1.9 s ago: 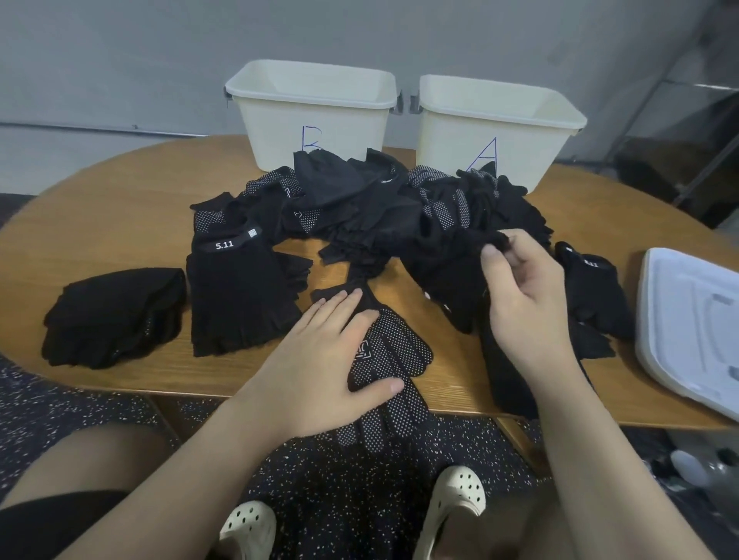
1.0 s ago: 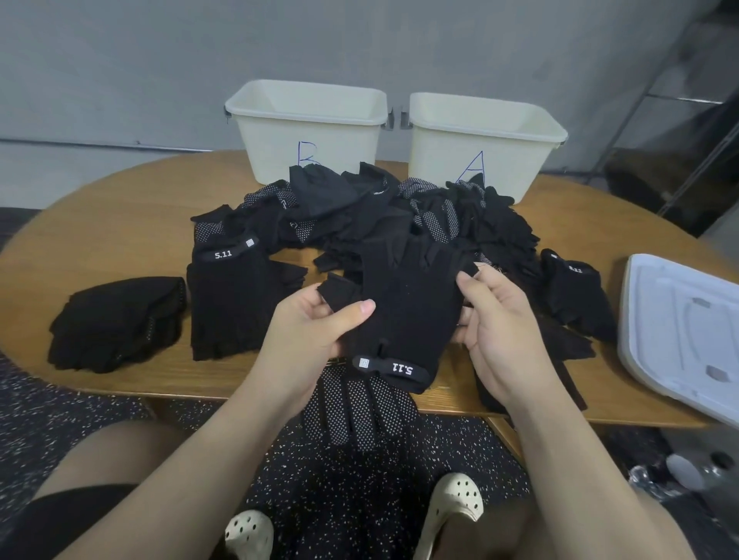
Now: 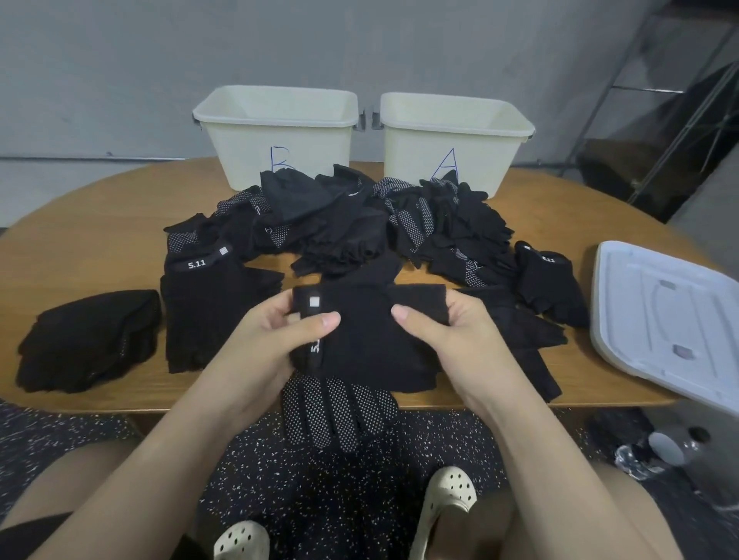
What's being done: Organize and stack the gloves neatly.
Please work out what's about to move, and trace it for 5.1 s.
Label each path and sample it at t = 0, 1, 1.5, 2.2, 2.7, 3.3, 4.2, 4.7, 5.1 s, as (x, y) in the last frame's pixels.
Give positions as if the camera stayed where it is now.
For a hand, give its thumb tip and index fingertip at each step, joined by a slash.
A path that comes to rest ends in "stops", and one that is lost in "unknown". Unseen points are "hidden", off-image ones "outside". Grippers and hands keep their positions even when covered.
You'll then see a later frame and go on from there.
black fingerless 5.11 glove: (369, 333) (507, 354) (501, 352) (492, 354) (491, 352) (496, 354) (500, 353) (439, 338) (293, 321)
left hand: (335, 319)/(341, 295) (494, 300)/(481, 298) (480, 303)/(470, 300) (481, 330)/(474, 300) (477, 322)/(473, 295) (478, 331)/(463, 312) (482, 309)/(476, 297) (409, 311)/(417, 297) (259, 288)/(268, 294)
right hand: (395, 311)/(388, 300) (549, 336)/(548, 343) (536, 319)/(542, 316) (502, 324)/(513, 310) (509, 316)/(513, 312) (518, 310)/(522, 311) (521, 315)/(515, 310) (471, 306)/(459, 302) (325, 282)/(310, 282)

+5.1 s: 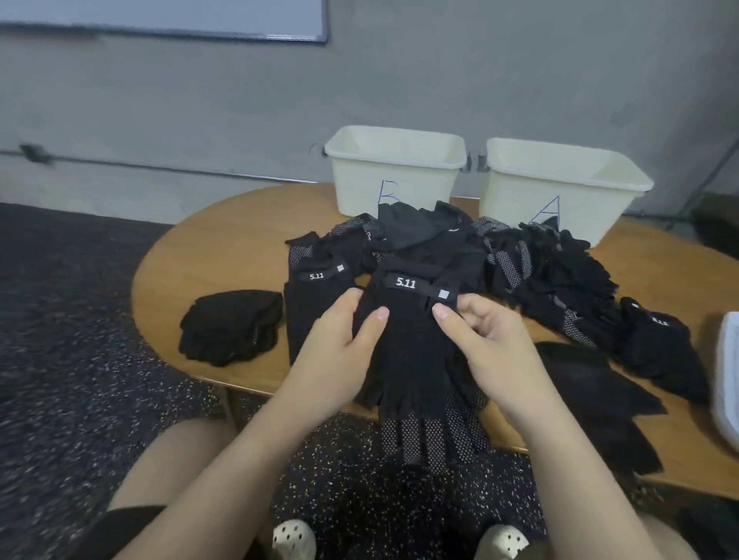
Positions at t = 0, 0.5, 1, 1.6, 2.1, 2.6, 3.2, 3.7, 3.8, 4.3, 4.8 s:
black fingerless 5.11 glove: (413, 341) (325, 304) (325, 309) (327, 316) (341, 316) stops
black fingerless 5.11 glove: (662, 350) (662, 350) (662, 350) (662, 350) (662, 350) (662, 350) (662, 350) (648, 336) (648, 336) (682, 316) (635, 306)
plain black fingerless glove: (595, 402) (595, 402) (595, 402) (595, 402) (595, 402) (595, 402) (595, 402) (595, 402) (598, 406) (577, 387) (596, 395)
left hand: (383, 306)/(391, 313) (294, 298)/(282, 295) (315, 296)/(315, 262) (321, 310)/(316, 271) (332, 301)/(334, 268) (476, 390)/(477, 343) (504, 396)/(505, 352) (580, 423)/(588, 377) (582, 426)/(588, 383) (549, 415)/(545, 371) (552, 374)/(550, 335)
right hand: (440, 311)/(426, 308) (337, 267)/(344, 271) (338, 281)/(341, 250) (335, 312)/(334, 278) (373, 303)/(371, 270) (578, 339)/(578, 318) (631, 352)/(644, 329) (636, 359)/(638, 331) (627, 359)/(640, 334) outside/(718, 320) (704, 315)/(681, 299)

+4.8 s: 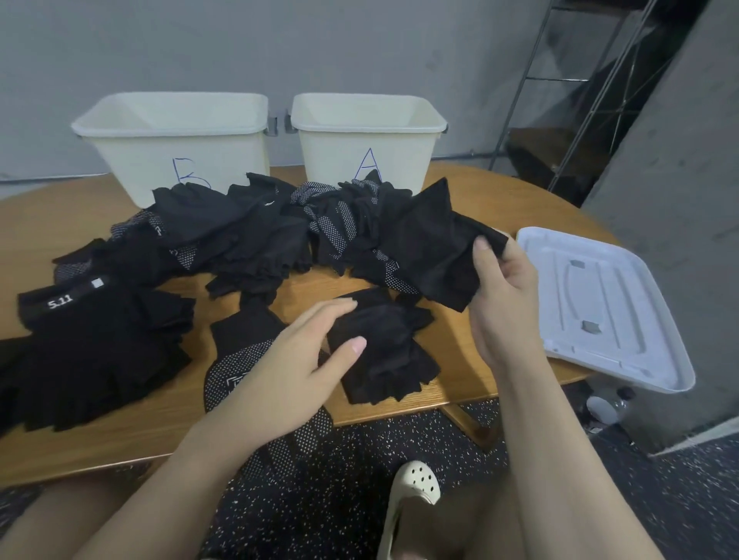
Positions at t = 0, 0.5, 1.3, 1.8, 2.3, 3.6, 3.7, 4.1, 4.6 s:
black fingerless 5.11 glove: (439, 245) (374, 271) (362, 324) (368, 343) (377, 343) (402, 347) (398, 355) stops
black white-dotted glove with logo: (390, 272) (390, 272) (390, 272) (390, 272) (390, 272) (390, 272) (390, 272) (402, 270) (418, 271)
left hand: (360, 339)/(361, 296) (333, 290)/(335, 268) (317, 282)/(328, 279) (336, 286)/(342, 289) (347, 289)/(351, 292) (401, 360)/(397, 301) stops
right hand: (478, 242)/(460, 231) (416, 259)/(396, 246) (404, 323)/(406, 365) (409, 332)/(418, 366) (408, 345)/(424, 359) (440, 297)/(443, 295) (431, 298)/(437, 275) (436, 277)/(437, 266) (472, 258)/(459, 258)

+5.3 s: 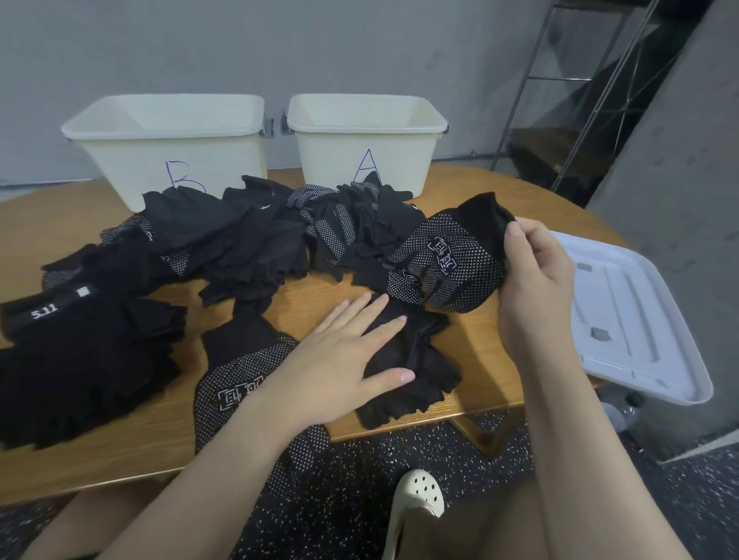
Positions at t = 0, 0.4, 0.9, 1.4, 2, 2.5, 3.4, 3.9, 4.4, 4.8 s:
black white-dotted glove with logo: (445, 256) (339, 291) (212, 377) (193, 412) (232, 398) (234, 398) (253, 401) (265, 395) stops
black full-finger glove with dotted palm: hidden hidden hidden hidden (352, 290) (352, 290) (352, 290) (352, 290) (359, 274) (319, 269)
left hand: (413, 367)/(409, 307) (257, 278)/(265, 245) (207, 328)/(216, 329) (175, 345)/(174, 383) (204, 356)/(189, 384) (199, 366)/(193, 358) (276, 419)/(262, 334) (285, 417)/(286, 335) (282, 412)/(290, 336) (281, 408)/(289, 335)
right hand: (511, 226)/(490, 233) (395, 234)/(379, 249) (261, 275)/(242, 288) (227, 344)/(254, 356) (264, 338)/(271, 349) (268, 345)/(276, 354) (293, 376)/(291, 362) (366, 294)/(374, 272) (387, 277)/(386, 271) (366, 256)/(358, 252)

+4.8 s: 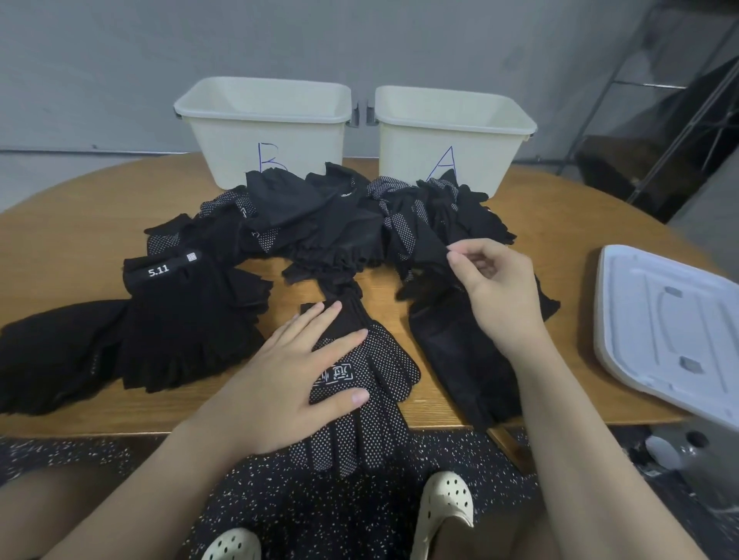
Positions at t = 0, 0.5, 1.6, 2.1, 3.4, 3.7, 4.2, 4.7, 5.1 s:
black full-finger glove with dotted palm: (433, 263) (394, 265) (299, 351) (292, 368) (326, 388) (334, 394) (332, 404) (323, 401) (318, 394)
left hand: (367, 391)/(372, 323) (345, 337)/(352, 304) (307, 297)/(308, 304) (303, 293)/(290, 315) (306, 331)/(293, 332) (344, 348)/(351, 312) (352, 362)/(353, 309) (320, 322)/(332, 300) (324, 318)/(315, 299)
right hand: (452, 254)/(446, 250) (432, 246)/(427, 235) (350, 305)/(341, 319) (351, 316)/(351, 349) (368, 328)/(373, 339) (366, 328)/(371, 337) (363, 397)/(390, 416) (361, 386)/(377, 389) (355, 389)/(358, 373)

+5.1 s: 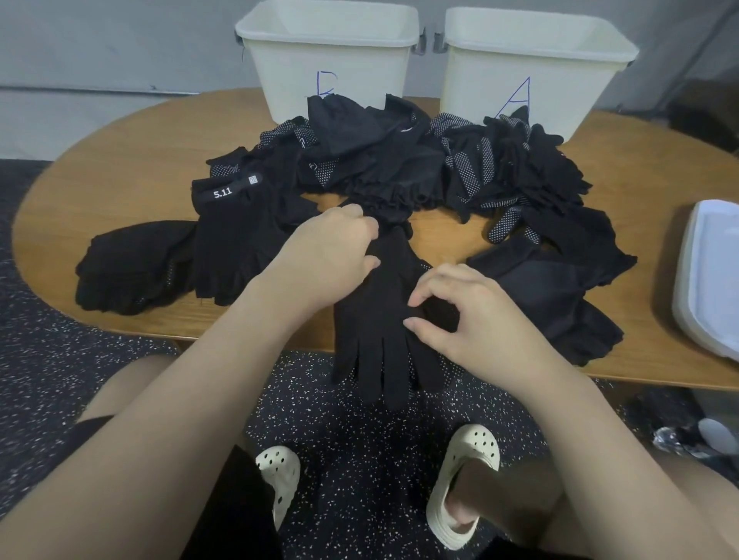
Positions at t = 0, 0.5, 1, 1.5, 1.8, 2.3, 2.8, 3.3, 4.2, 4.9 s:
black white-dotted glove with logo: hidden hidden hidden hidden hidden hidden (439, 294) (438, 293) (382, 339) (395, 350)
black full-finger glove with dotted palm: (381, 312) (381, 309) (387, 318) (385, 322) (384, 321) (375, 283) (383, 268) (386, 277) (380, 263) (401, 286)
left hand: (379, 253)/(371, 234) (384, 253)/(376, 243) (384, 269)/(384, 259) (383, 265)/(383, 258) (388, 263)/(394, 245) (387, 212)/(393, 217) (377, 218)/(383, 225) (380, 211)/(383, 214) (388, 219)/(391, 206) (389, 322)/(392, 296)
right hand: (408, 321)/(412, 307) (405, 322)/(411, 307) (409, 290)/(426, 259) (405, 282)/(406, 261) (415, 263)/(409, 257) (395, 266)/(394, 252) (363, 336)/(332, 301) (388, 336)/(353, 323) (427, 300)/(407, 291) (442, 282)/(439, 293)

